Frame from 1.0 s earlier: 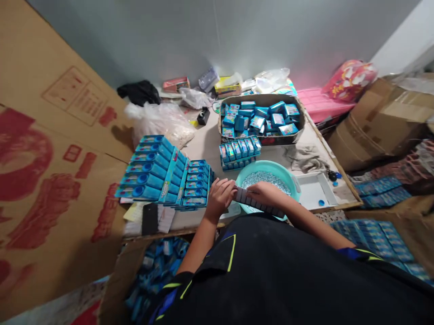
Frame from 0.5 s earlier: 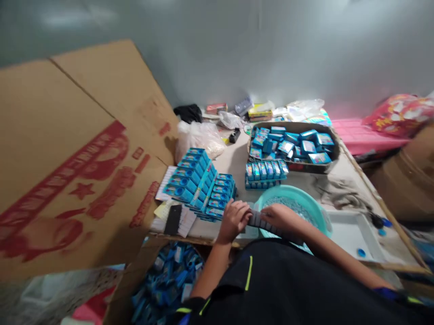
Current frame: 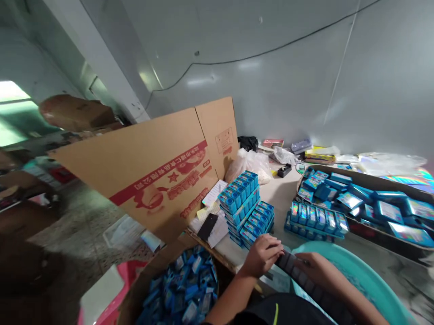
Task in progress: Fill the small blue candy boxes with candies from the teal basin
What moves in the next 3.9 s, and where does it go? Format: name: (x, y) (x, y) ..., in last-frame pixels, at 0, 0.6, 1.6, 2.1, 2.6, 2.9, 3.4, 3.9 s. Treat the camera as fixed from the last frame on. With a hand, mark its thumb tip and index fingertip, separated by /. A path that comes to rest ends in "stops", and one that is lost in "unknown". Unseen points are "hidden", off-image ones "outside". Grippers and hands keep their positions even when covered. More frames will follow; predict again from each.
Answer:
holographic sticker sheet: (312, 287) (320, 286) (360, 295) (360, 299) (346, 279) (337, 279) (351, 287) (351, 287)
small shiny sticker strip: hidden hidden hidden hidden (277, 235) (262, 224) (258, 225) (260, 229)
left hand: (281, 257)/(284, 250) (280, 253)/(287, 250) (310, 233)/(321, 233) (309, 236)/(318, 235) (272, 229)/(269, 230) (258, 219)/(254, 219) (256, 220)/(253, 220) (254, 222)/(254, 223)
right hand: (293, 262)/(298, 273) (307, 266)/(310, 277) (323, 242)/(323, 251) (325, 238)/(329, 254) (339, 252)/(341, 263) (331, 255)/(328, 250) (261, 228)/(260, 226) (262, 229)/(265, 229)

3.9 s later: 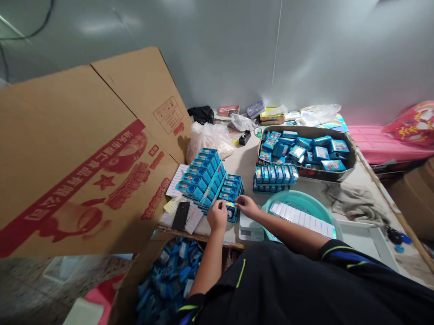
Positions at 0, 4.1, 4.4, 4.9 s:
holographic sticker sheet: (303, 221) (280, 205) (272, 215) (288, 213)
left hand: (224, 201)/(225, 202) (286, 189)/(288, 175) (301, 198)/(295, 196) (301, 202)/(307, 193)
right hand: (233, 204)/(235, 203) (324, 193)/(321, 205) (320, 195)/(309, 186) (316, 193)/(320, 208)

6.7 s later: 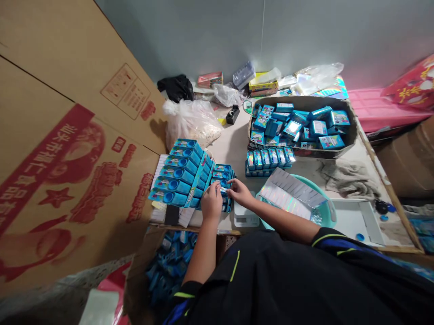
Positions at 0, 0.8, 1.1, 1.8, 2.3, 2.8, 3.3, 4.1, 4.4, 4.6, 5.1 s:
holographic sticker sheet: (292, 194) (284, 191) (277, 207) (275, 209) (253, 204) (276, 203) (286, 205) (272, 199) (275, 200) (276, 197) (270, 196)
left hand: (219, 188)/(219, 184) (224, 201)/(231, 198) (249, 205)/(257, 202) (267, 215)/(267, 203) (281, 210)/(291, 202) (280, 218)/(274, 218) (292, 223)/(284, 223) (289, 224)/(287, 225) (291, 228)/(289, 225) (285, 222)/(281, 205) (276, 216)/(269, 201)
right hand: (225, 191)/(227, 185) (282, 182)/(286, 172) (286, 197)/(278, 195) (294, 210)/(292, 206) (291, 210)/(285, 212) (303, 204)/(298, 204) (304, 201)/(297, 203) (294, 196)/(289, 199) (305, 195)/(299, 199) (306, 194)/(297, 196) (306, 198)/(307, 187)

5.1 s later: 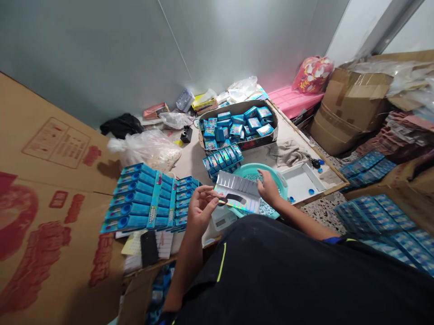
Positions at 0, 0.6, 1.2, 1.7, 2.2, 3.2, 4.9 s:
small shiny sticker strip: (234, 198) (221, 200) (181, 206) (189, 198) (188, 195) hidden hidden
small shiny sticker strip: hidden hidden hidden (198, 186) (199, 185) hidden (189, 191)
left hand: (217, 198)/(212, 190) (215, 200)/(208, 197) (186, 206)/(176, 208) (192, 197)/(182, 197) (181, 196)/(180, 196) (182, 199)/(183, 194) (183, 192)/(189, 191)
right hand: (256, 180)/(255, 172) (226, 201)/(229, 204) (230, 182)/(232, 183) (189, 199)/(198, 189) (192, 192)/(199, 188) unknown

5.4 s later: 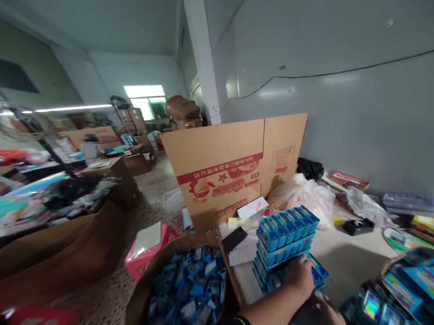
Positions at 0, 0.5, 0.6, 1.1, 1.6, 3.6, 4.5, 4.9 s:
small shiny sticker strip: hidden hidden (343, 295) (330, 279) (331, 275) hidden hidden hidden
left hand: (312, 275)/(320, 268) (330, 277)/(325, 261) (344, 293)/(336, 274) (331, 275)/(331, 275) (325, 261)/(324, 263) (327, 262)/(341, 268) outside outside

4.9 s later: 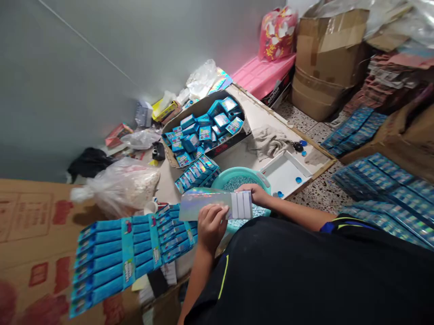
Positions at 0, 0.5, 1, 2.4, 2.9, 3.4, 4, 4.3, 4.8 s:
holographic sticker sheet: (216, 203) (210, 221) (198, 227) (211, 216) (220, 197) (226, 197) stops
small shiny sticker strip: hidden hidden hidden hidden (187, 240) (164, 233) (164, 224) (169, 219) (171, 220)
left hand: (226, 215)/(229, 209) (192, 238)/(189, 225) (178, 245)/(177, 240) (193, 240)/(192, 238) (181, 248)/(187, 241) (157, 236)/(157, 236) (161, 223)/(162, 224) (164, 223)/(165, 223) (165, 225)/(163, 222)
right hand: (238, 196)/(236, 197) (212, 227)/(209, 228) (197, 233)/(200, 234) (201, 231)/(206, 231) (228, 202)/(233, 200) (206, 207)/(203, 199) (165, 224)/(170, 221) (178, 219)/(172, 216) (179, 220)/(179, 217)

